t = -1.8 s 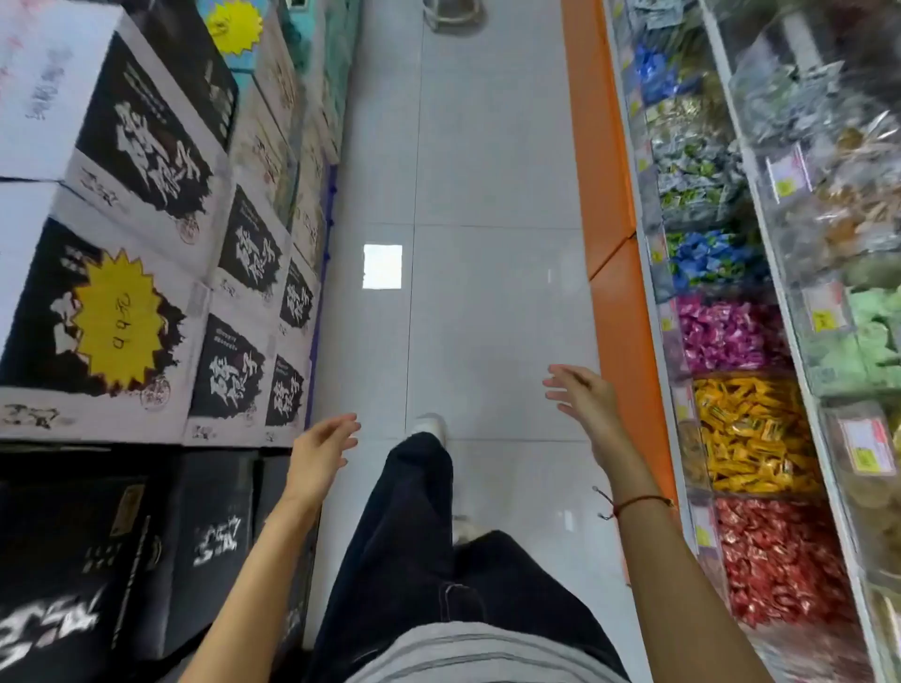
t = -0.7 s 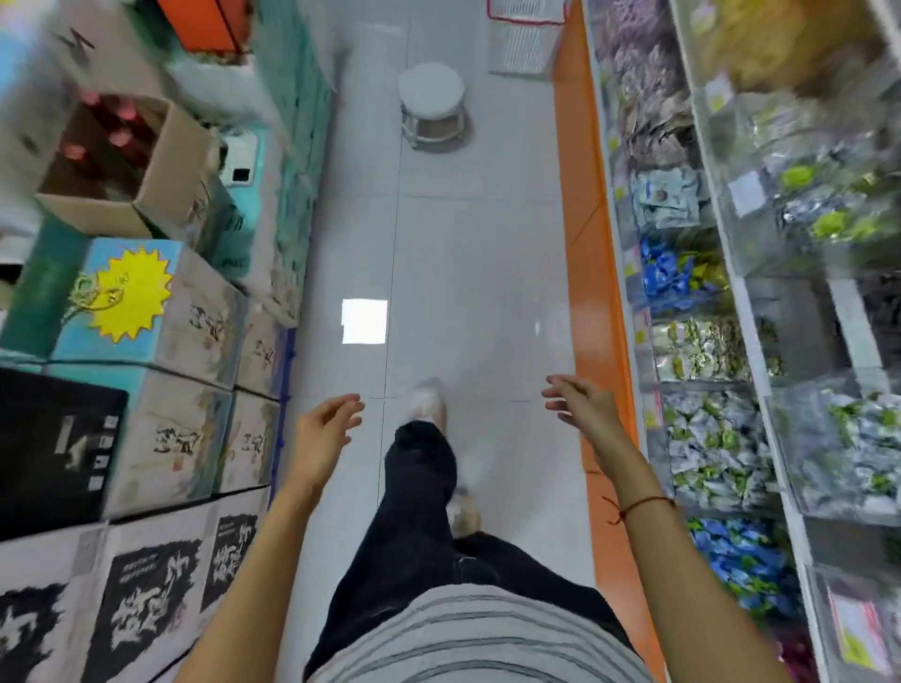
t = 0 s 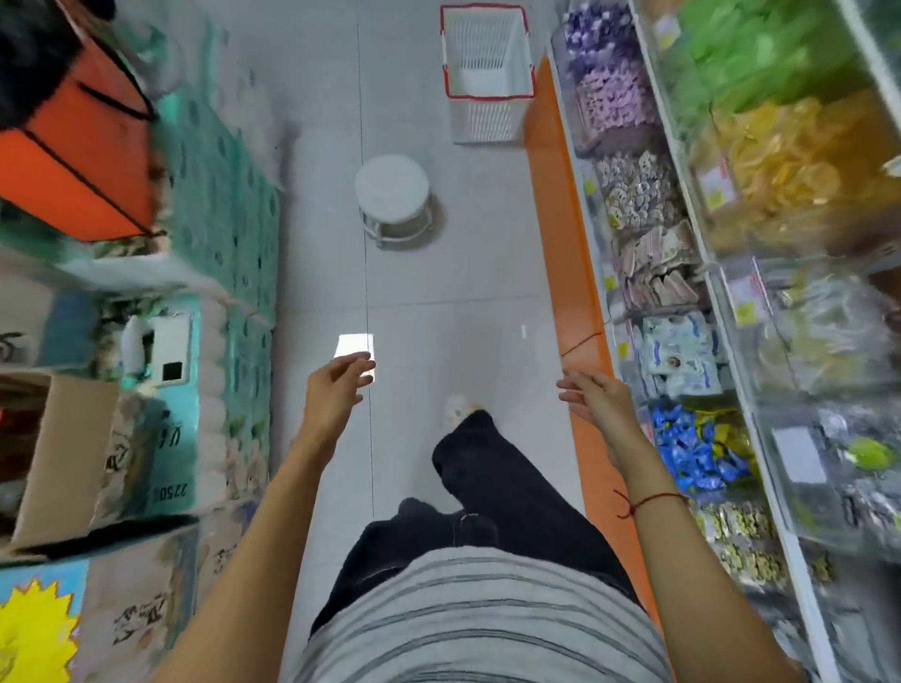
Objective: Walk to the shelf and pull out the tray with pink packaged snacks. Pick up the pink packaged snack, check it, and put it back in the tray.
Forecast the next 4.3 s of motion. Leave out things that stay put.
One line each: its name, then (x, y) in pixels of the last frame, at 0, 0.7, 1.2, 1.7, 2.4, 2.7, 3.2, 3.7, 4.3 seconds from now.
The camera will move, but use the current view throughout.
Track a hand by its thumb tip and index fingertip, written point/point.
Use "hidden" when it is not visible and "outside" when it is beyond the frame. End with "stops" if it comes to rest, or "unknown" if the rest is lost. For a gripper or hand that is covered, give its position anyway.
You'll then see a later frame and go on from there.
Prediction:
clear tray of pink snacks: (617, 101) (617, 101) (617, 101) (617, 101) (608, 106) (604, 104) (607, 107) (606, 100) (582, 103)
left hand: (363, 360)/(372, 355) (379, 52)/(383, 55) outside (579, 13)/(580, 18) (580, 73)/(591, 71) (581, 72)/(586, 70) (591, 66)/(600, 66) (611, 36)/(603, 46) (575, 66)/(590, 63)
right hand: (571, 374)/(561, 370) (533, 75)/(526, 80) outside (603, 73)/(610, 85) (605, 124)/(615, 129) (601, 120)/(611, 125) (611, 121)/(620, 125) (634, 95)/(630, 107) (567, 104)/(580, 106)

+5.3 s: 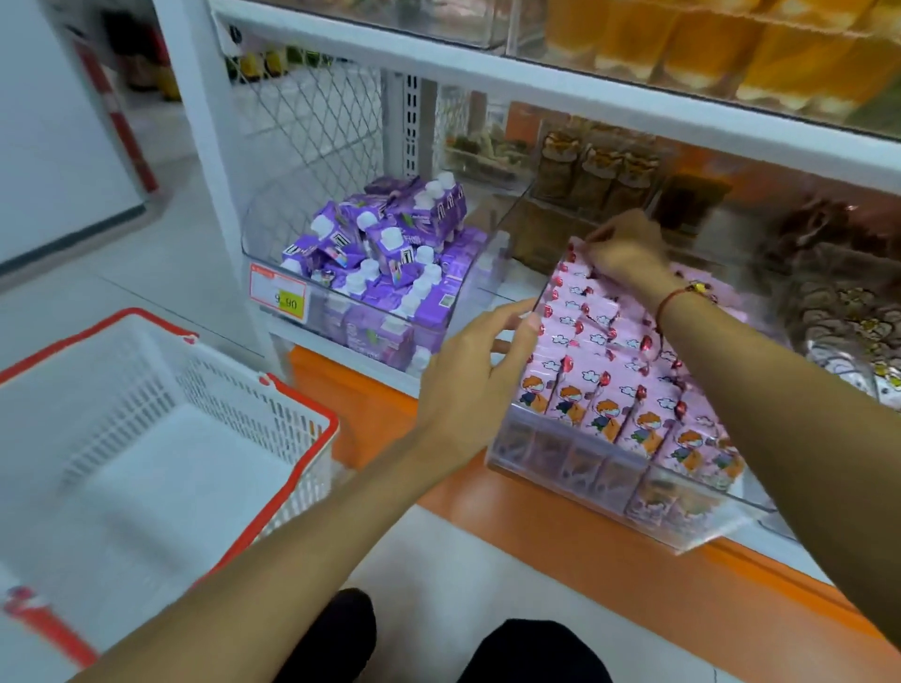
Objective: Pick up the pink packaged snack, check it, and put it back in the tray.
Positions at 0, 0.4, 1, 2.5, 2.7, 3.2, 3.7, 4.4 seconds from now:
pink snack packet: (576, 259) (623, 208) (568, 332) (608, 288) (615, 298) (606, 284) (579, 191) (594, 208)
left hand: (530, 316)/(538, 302) (514, 310)/(515, 309) (563, 391)/(554, 325) (609, 297)/(614, 279) (600, 335)/(608, 276) (589, 296)/(570, 185) (563, 184)/(556, 166) (587, 195)/(584, 178)
right hand: (581, 240)/(581, 254) (676, 186)/(675, 179) (631, 289)/(612, 281) (624, 273)/(629, 239) (625, 312)/(643, 242) (627, 323)/(629, 286) (606, 315)/(614, 291) (566, 274)/(572, 245)

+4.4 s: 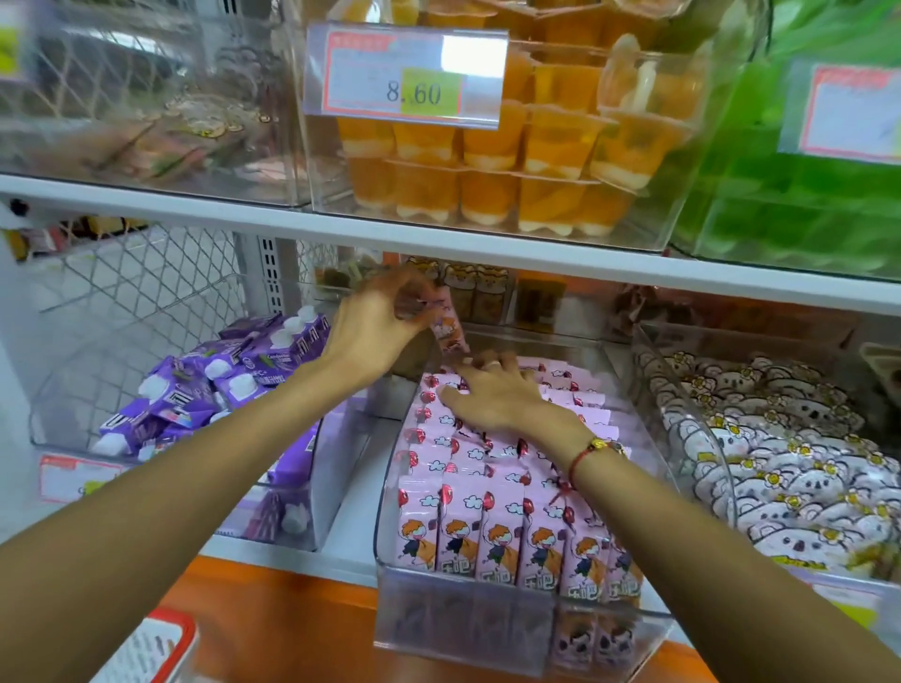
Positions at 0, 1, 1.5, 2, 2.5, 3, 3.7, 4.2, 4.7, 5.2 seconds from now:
pink snack packet: hidden (443, 370) (442, 343) (457, 454) (482, 450) (493, 463) (486, 517) (452, 484) (418, 424) (449, 452)
left hand: (437, 312)/(431, 299) (423, 397)/(426, 373) (419, 436)/(418, 423) (472, 470)/(481, 419) (477, 491)/(462, 467) (495, 512)/(468, 442) (498, 494)/(524, 515) (456, 498)/(477, 426) (450, 466)/(426, 408) (429, 442)/(428, 412)
right hand: (439, 386)/(441, 356) (464, 352)/(460, 331) (474, 317)/(467, 322) (539, 378)/(526, 383) (513, 418)/(495, 392) (514, 440)/(489, 402) (513, 435)/(506, 426) (484, 477)/(488, 406) (455, 498)/(464, 426) (501, 466)/(502, 414)

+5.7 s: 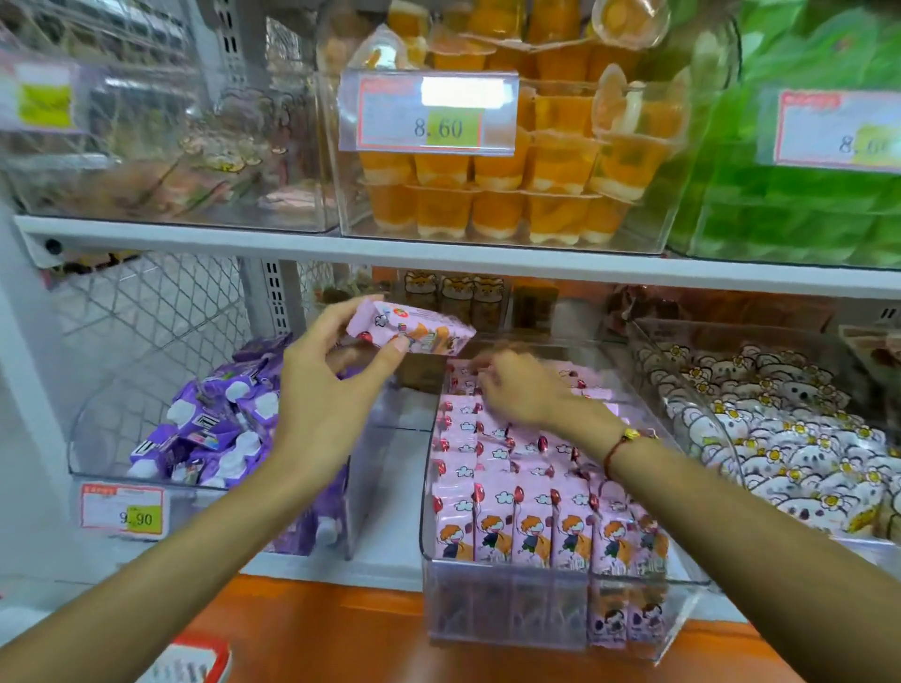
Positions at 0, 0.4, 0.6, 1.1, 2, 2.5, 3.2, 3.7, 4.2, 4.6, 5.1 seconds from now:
pink snack packet: (412, 328) (444, 331) (455, 343) (463, 371) hidden hidden hidden hidden hidden hidden hidden
pink snack packet: hidden hidden hidden hidden (508, 338) (558, 436) (525, 427) (524, 437) (522, 451) (514, 438) (482, 418)
left hand: (401, 341)/(389, 302) (439, 337)/(439, 307) (456, 345)/(456, 300) (451, 389)/(451, 356) (440, 429)/(429, 393) (542, 483)/(542, 437) (561, 486)/(517, 422) (546, 489)/(523, 415) (518, 466)/(525, 425) (504, 474)/(514, 410) (497, 461)/(483, 394)
right hand: (481, 370)/(468, 366) (474, 393)/(461, 378) (473, 397)/(462, 378) (473, 365)/(468, 353) (553, 301)/(546, 313) (600, 381)/(566, 387) (557, 439)/(542, 407) (531, 441)/(542, 409) (542, 441)/(536, 408) (541, 464)/(533, 395) (509, 504)/(517, 387)

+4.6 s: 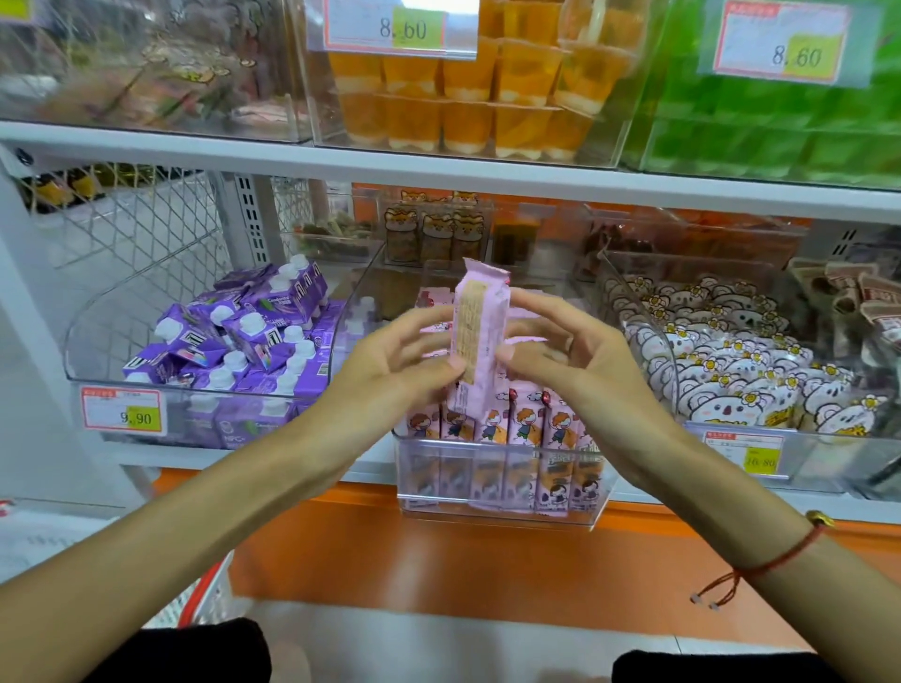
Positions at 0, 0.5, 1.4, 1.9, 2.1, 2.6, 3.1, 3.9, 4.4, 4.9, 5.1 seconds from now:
pink snack packet: (477, 338) (449, 322) (409, 277) (414, 262) (427, 276) (435, 285) (434, 298) hidden hidden hidden hidden
pink snack packet: hidden hidden hidden hidden hidden hidden hidden (459, 274) (526, 340) (516, 341) (520, 331)
left hand: (466, 364)/(475, 309) (459, 353)/(448, 297) (394, 285)/(385, 238) (409, 262)/(412, 229) (433, 276)/(435, 238) (436, 293)/(444, 256) (414, 365)/(421, 331) (411, 358)/(409, 328) (499, 365)/(502, 326) (492, 374)/(494, 356) (514, 371)/(491, 336)
right hand: (497, 353)/(493, 296) (469, 388)/(477, 286) (483, 286)/(472, 289) (440, 330)/(435, 311) (443, 329)/(436, 308) (433, 302)/(444, 275) (447, 310)/(461, 331) (486, 236)/(485, 239) (566, 301)/(560, 304) (529, 321)/(494, 325) (518, 330)/(520, 318)

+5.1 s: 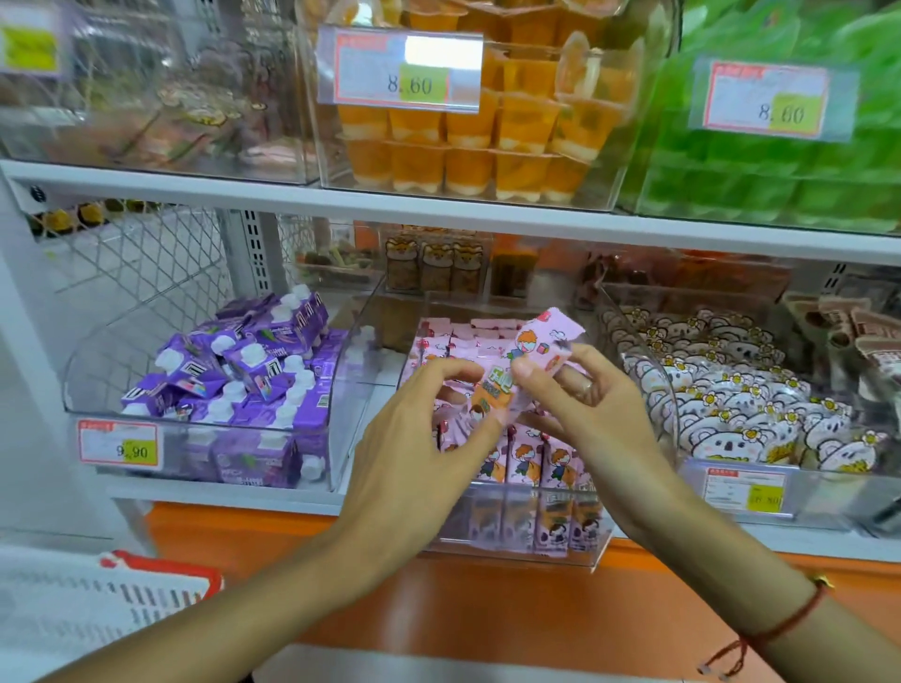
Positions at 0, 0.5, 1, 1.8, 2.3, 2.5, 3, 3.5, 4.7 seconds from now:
pink snack packet: (521, 369) (501, 375) (497, 410) (483, 359) (464, 355) (468, 352) (367, 285) (419, 299) hidden
left hand: (516, 410)/(492, 374) (512, 415)/(492, 366) (487, 398)/(515, 426) (487, 404)/(478, 347) (440, 343)/(430, 284) (439, 337)/(435, 309) (353, 301)/(335, 267) (422, 307)/(417, 263) (409, 400)/(414, 365)
right hand: (519, 368)/(520, 354) (503, 380)/(509, 341) (517, 381)/(514, 361) (523, 365)/(507, 309) (505, 386)/(489, 342) (517, 368)/(516, 328) (457, 335)/(447, 330) (443, 366)/(434, 356) (433, 370)/(437, 361)

